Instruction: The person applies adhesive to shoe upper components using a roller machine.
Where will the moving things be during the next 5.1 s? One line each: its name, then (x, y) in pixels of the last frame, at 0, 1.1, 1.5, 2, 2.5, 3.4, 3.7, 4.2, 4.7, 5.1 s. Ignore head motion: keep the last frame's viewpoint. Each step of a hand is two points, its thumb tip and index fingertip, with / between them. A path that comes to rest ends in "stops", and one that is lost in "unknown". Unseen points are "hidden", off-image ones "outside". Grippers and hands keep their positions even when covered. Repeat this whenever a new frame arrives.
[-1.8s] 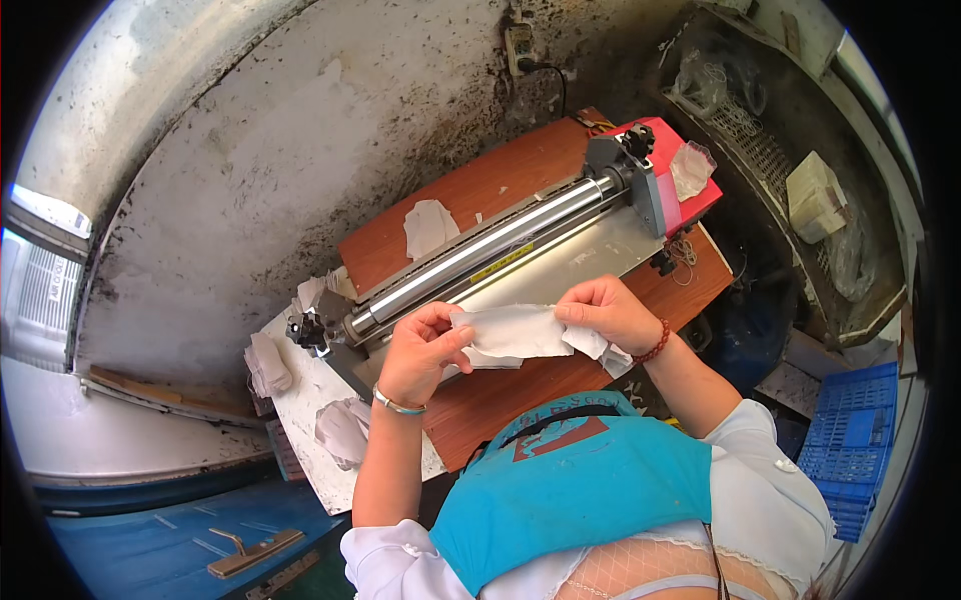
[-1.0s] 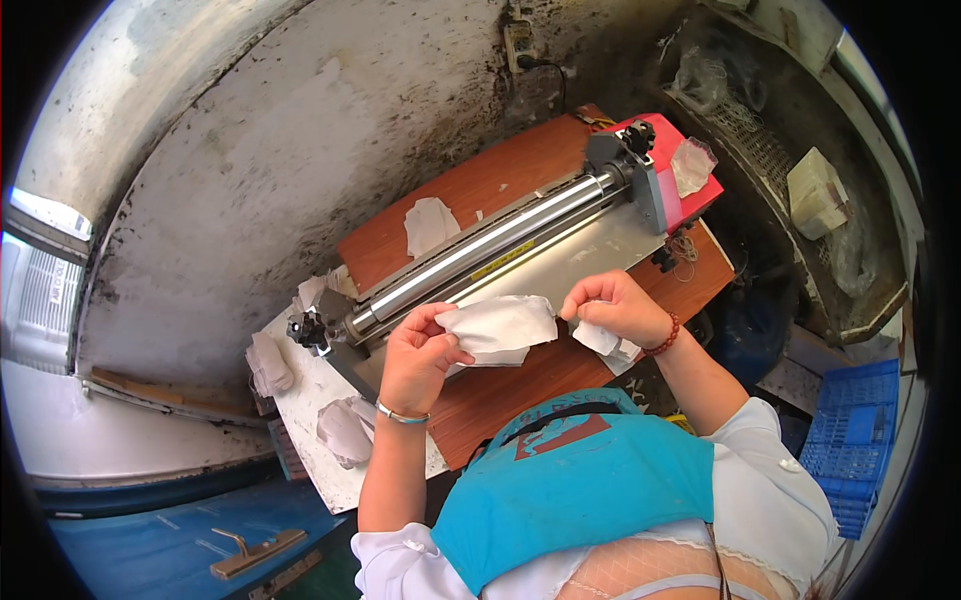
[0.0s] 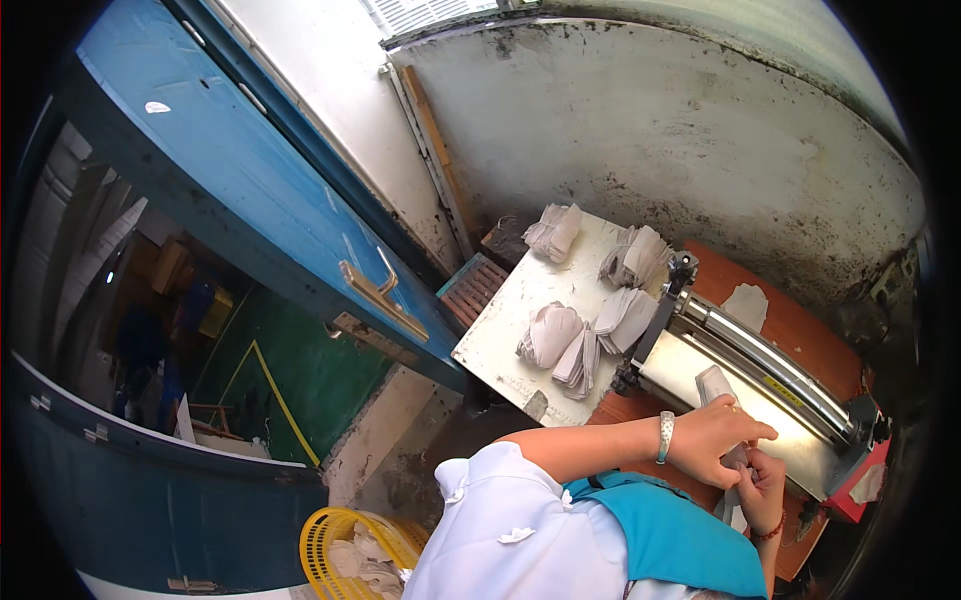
wrinkled white shoe lining piece: (734, 456) (714, 455) (728, 465) (717, 463) (706, 463) (703, 465) (700, 466) (707, 466) (714, 453) (746, 472)
crumpled white shoe lining piece: hidden (763, 485) (750, 476) (744, 471) (734, 477) (718, 481) (713, 482) (732, 482) (759, 492) hidden
left hand: (736, 467)/(773, 425) (706, 459)/(711, 452) (720, 469)/(728, 456) (707, 468)/(720, 456) (702, 466)/(717, 456) (696, 470)/(712, 459) (695, 467)/(713, 460) (701, 463)/(705, 458) (702, 445)/(707, 445) (733, 464)/(738, 460)
right hand: (736, 464)/(733, 467) (774, 473)/(772, 466) (741, 470)/(748, 460) (738, 465)/(740, 461) (737, 464)/(728, 463) (724, 464)/(724, 461) (724, 464)/(715, 462) (735, 460)/(727, 462) (761, 471)/(755, 471) (729, 484)/(739, 462)

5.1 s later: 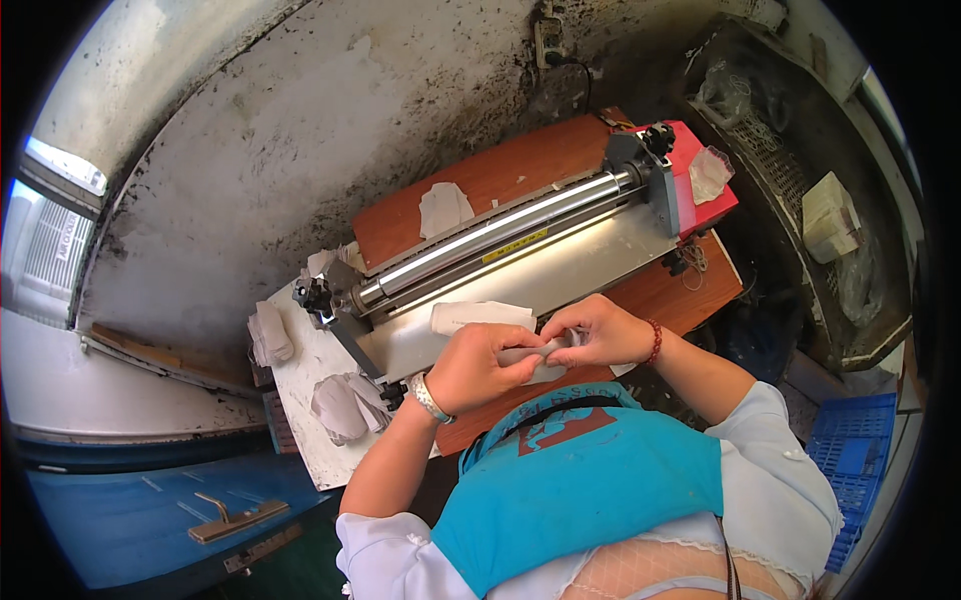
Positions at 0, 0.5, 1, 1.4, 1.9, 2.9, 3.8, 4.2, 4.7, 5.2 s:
wrinkled white shoe lining piece: (550, 352) (550, 278) (526, 272) (487, 226) (449, 184) (445, 207) stops
crumpled white shoe lining piece: hidden hidden hidden hidden hidden (570, 247) (571, 281) (547, 278) (538, 271) (497, 223)
left hand: (532, 357)/(537, 345) (510, 230)/(502, 205) (562, 196)/(548, 206) (501, 211)/(502, 222) (441, 179)/(441, 179) (524, 194)/(528, 198) (546, 263)/(548, 265) (516, 268)/(512, 252) (514, 226)/(506, 210) (503, 215)/(496, 229)
right hand: (554, 368)/(540, 344) (582, 291)/(583, 290) (549, 293)/(552, 290) (545, 280)/(548, 281) (568, 299)/(562, 287) (579, 243)/(568, 209) (588, 266)/(576, 264) (566, 274)/(568, 257) (556, 299)/(553, 284) (545, 274)/(539, 266)

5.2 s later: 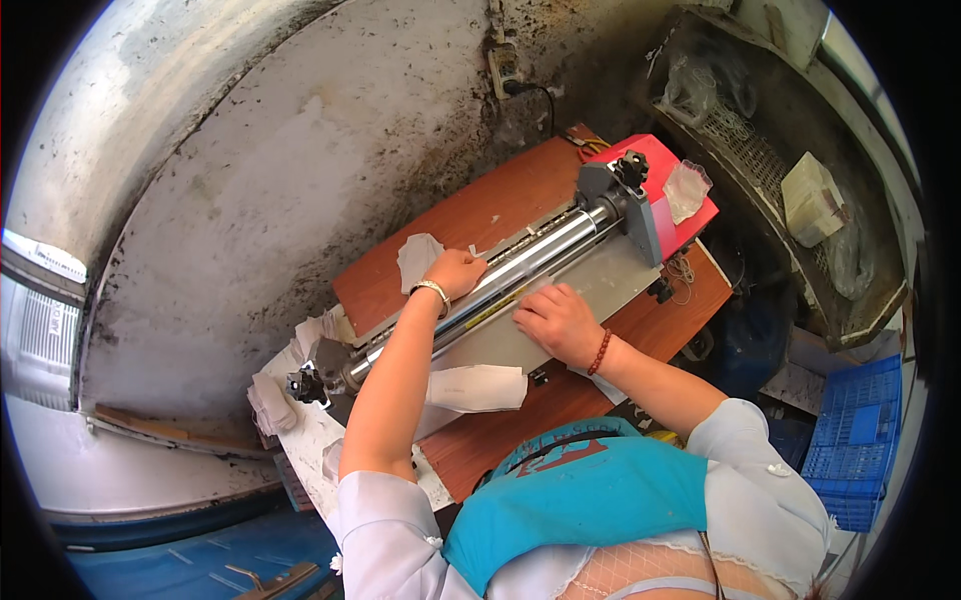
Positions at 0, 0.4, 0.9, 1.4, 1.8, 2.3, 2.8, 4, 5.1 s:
crumpled white shoe lining piece: (475, 276) (446, 247) (419, 267) (429, 266) (419, 252) (419, 252) (419, 252) hidden hidden
white printed shoe upper piece: (476, 387) (476, 387) (476, 387) (476, 387) (466, 390) (465, 388) (468, 387) (447, 248) (426, 266)
left hand: (481, 265)/(476, 279) (428, 234)/(431, 234) (414, 293)/(420, 290) (424, 282)/(422, 285) (439, 269)/(441, 261) (443, 290)/(446, 279) (455, 283)/(459, 284) (415, 249)/(415, 243) (415, 273)/(416, 265)
right hand: (530, 326)/(523, 319) (544, 344)/(537, 336) (546, 347)/(532, 335) (533, 356)/(523, 343) (503, 404)/(486, 385) (505, 406)/(492, 391) (512, 408)/(496, 390) (515, 409)/(494, 386) (519, 376)/(503, 363)

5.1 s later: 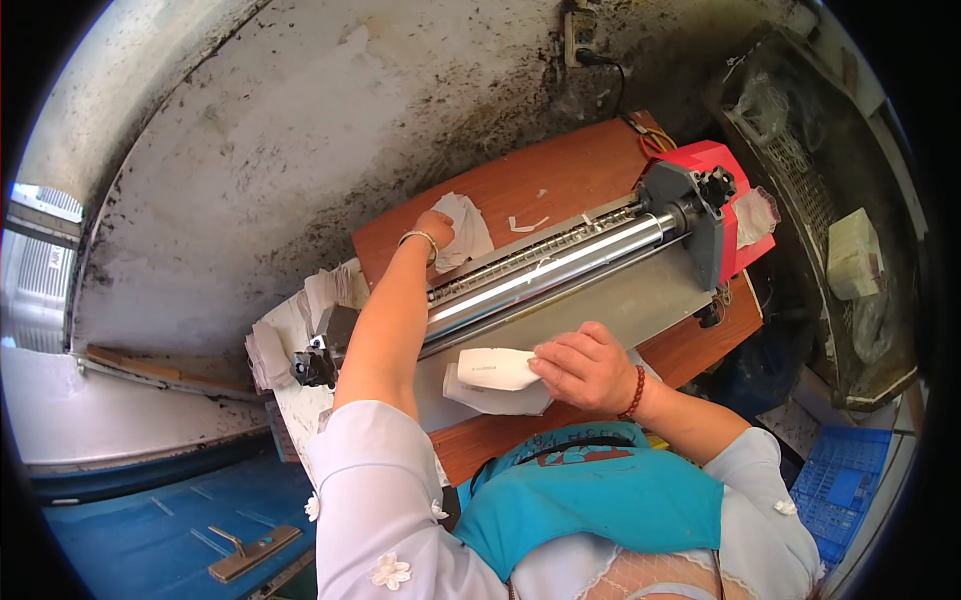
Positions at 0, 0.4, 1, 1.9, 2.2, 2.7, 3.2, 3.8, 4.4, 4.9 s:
white printed shoe upper piece: (502, 369) (544, 329) (465, 202) (464, 227) (455, 214) (455, 214) (455, 214) (455, 214) (455, 214) hidden
white printed shoe upper piece: (494, 396) (494, 396) (493, 383) (495, 384) (496, 383) (495, 383) (554, 347) (555, 330) (515, 252) (451, 223)
left hand: (448, 234)/(450, 225) (480, 227)/(484, 234) (445, 198)/(443, 197) (468, 228)/(468, 224) (484, 232)/(488, 223) (493, 246)/(498, 235) (502, 255)/(506, 249) (508, 254)/(506, 254) (492, 245)/(496, 236) (443, 232)/(445, 221)
right hand: (554, 378)/(542, 364) (584, 343)/(576, 328) (533, 411)/(518, 376) (534, 398)/(523, 386) (533, 389)/(522, 377) (524, 382)/(513, 365) (577, 348)/(574, 339) (539, 396)/(537, 378) (541, 374)/(539, 360) (534, 403)/(522, 386)

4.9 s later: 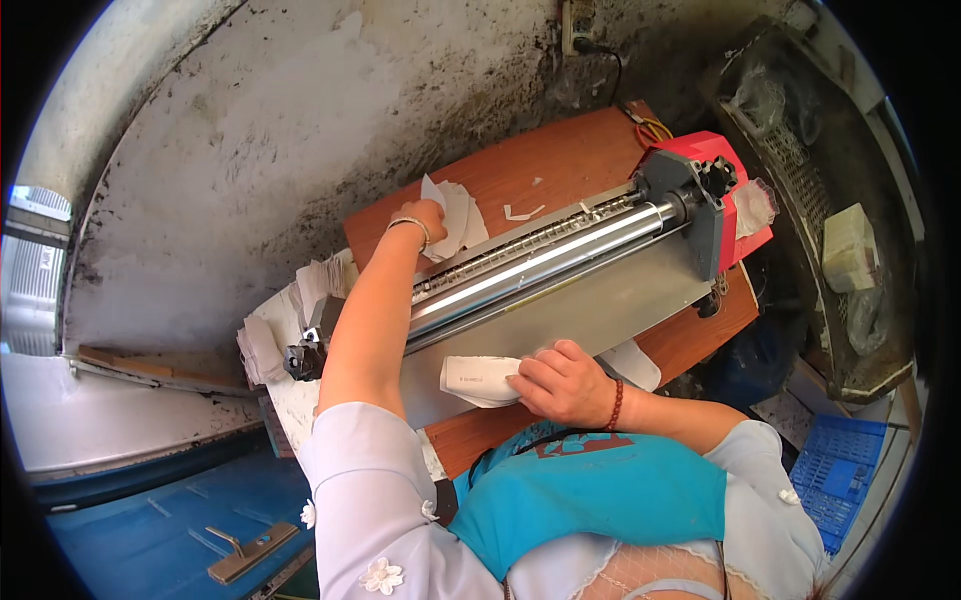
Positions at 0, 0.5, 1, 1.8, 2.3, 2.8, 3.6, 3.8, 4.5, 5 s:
white printed shoe upper piece: (488, 376) (551, 327) (500, 247) (452, 214) (451, 204) (451, 204) hidden hidden hidden hidden
white printed shoe upper piece: hidden (495, 380) (495, 380) (479, 380) (485, 382) (516, 342) (509, 220) (456, 187) (448, 211) (448, 215)
left hand: (433, 221)/(435, 210) (480, 226)/(479, 223) (484, 242)/(484, 237) (449, 238)/(446, 228) (469, 231)/(471, 219) (479, 247)/(482, 236) (473, 221)/(468, 212) (444, 194)/(436, 187) (439, 241)/(445, 234) (444, 243)/(460, 236)
right hand: (530, 394)/(519, 377) (589, 340)/(578, 326) (535, 381)/(531, 361) (517, 395)/(511, 385) (523, 396)/(525, 390) (553, 352)/(547, 345) (551, 385)/(539, 358) (550, 393)/(531, 365) stops

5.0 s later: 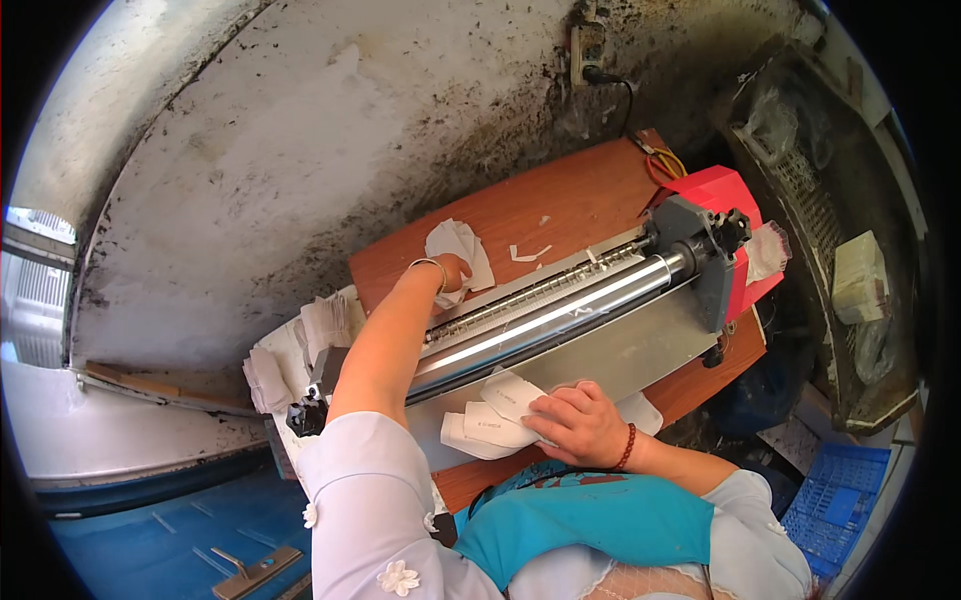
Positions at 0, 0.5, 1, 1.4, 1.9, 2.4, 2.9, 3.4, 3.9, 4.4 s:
white printed shoe upper piece: (515, 397) (519, 394) (516, 395) (561, 379) (555, 370) (514, 266) (451, 248) (459, 257) (460, 257) (457, 247)
left hand: (450, 283)/(467, 275) (454, 287)/(469, 292) (445, 249)/(448, 250) (499, 286)/(506, 278) (515, 291)/(515, 289) (492, 258)/(489, 257) (440, 236)/(439, 234) (445, 283)/(456, 274) (447, 266)/(447, 259) (485, 284)/(490, 270)
right hand: (548, 440)/(532, 421) (550, 439)/(533, 419) (549, 436)/(535, 419) (584, 403)/(565, 395) (574, 399)/(562, 391) (580, 392)/(569, 387) (589, 403)/(574, 396) (588, 402)/(575, 395) (548, 442)/(538, 427) (565, 421)/(550, 409)

